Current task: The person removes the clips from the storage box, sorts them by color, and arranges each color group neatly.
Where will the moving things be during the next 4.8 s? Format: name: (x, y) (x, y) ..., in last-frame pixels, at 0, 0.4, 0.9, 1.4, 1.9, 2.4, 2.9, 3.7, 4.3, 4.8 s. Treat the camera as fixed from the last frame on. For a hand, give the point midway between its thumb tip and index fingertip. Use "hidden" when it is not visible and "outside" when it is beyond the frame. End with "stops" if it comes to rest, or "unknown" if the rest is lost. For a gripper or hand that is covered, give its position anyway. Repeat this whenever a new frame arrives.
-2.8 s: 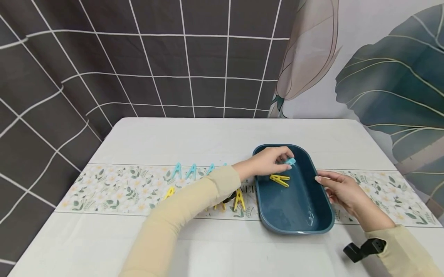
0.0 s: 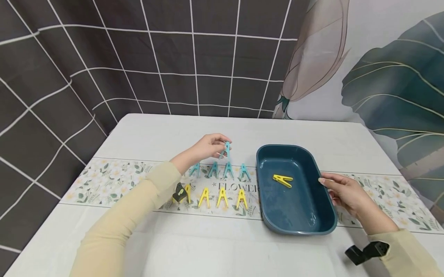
light blue clothespin: (227, 150) (212, 147) (194, 149) (178, 153) (170, 160) (168, 165) stops
left hand: (231, 144) (216, 141) (198, 144) (183, 149) (174, 156) (171, 161) (176, 154) (229, 156) (270, 169) (284, 178)

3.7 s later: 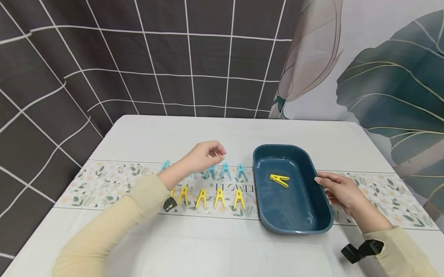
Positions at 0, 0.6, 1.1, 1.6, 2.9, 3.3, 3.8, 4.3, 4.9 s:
yellow clothespin: (279, 179) (279, 179) (279, 179) (281, 180) (284, 180) (285, 179) (282, 174) (267, 160) (249, 152)
left hand: (226, 157) (266, 169) (281, 177) (285, 179) (284, 182) (288, 180) (289, 172) (276, 154) (256, 146)

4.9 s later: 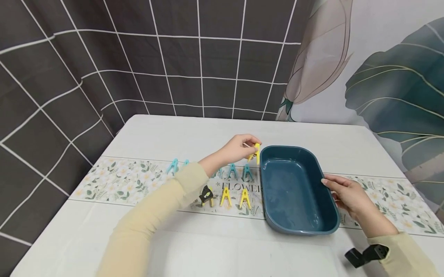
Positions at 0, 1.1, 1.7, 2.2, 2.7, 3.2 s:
yellow clothespin: (256, 152) (206, 158) (184, 166) (169, 174) (164, 185) (161, 185)
left hand: (263, 147) (211, 152) (188, 159) (173, 167) (169, 178) (166, 180)

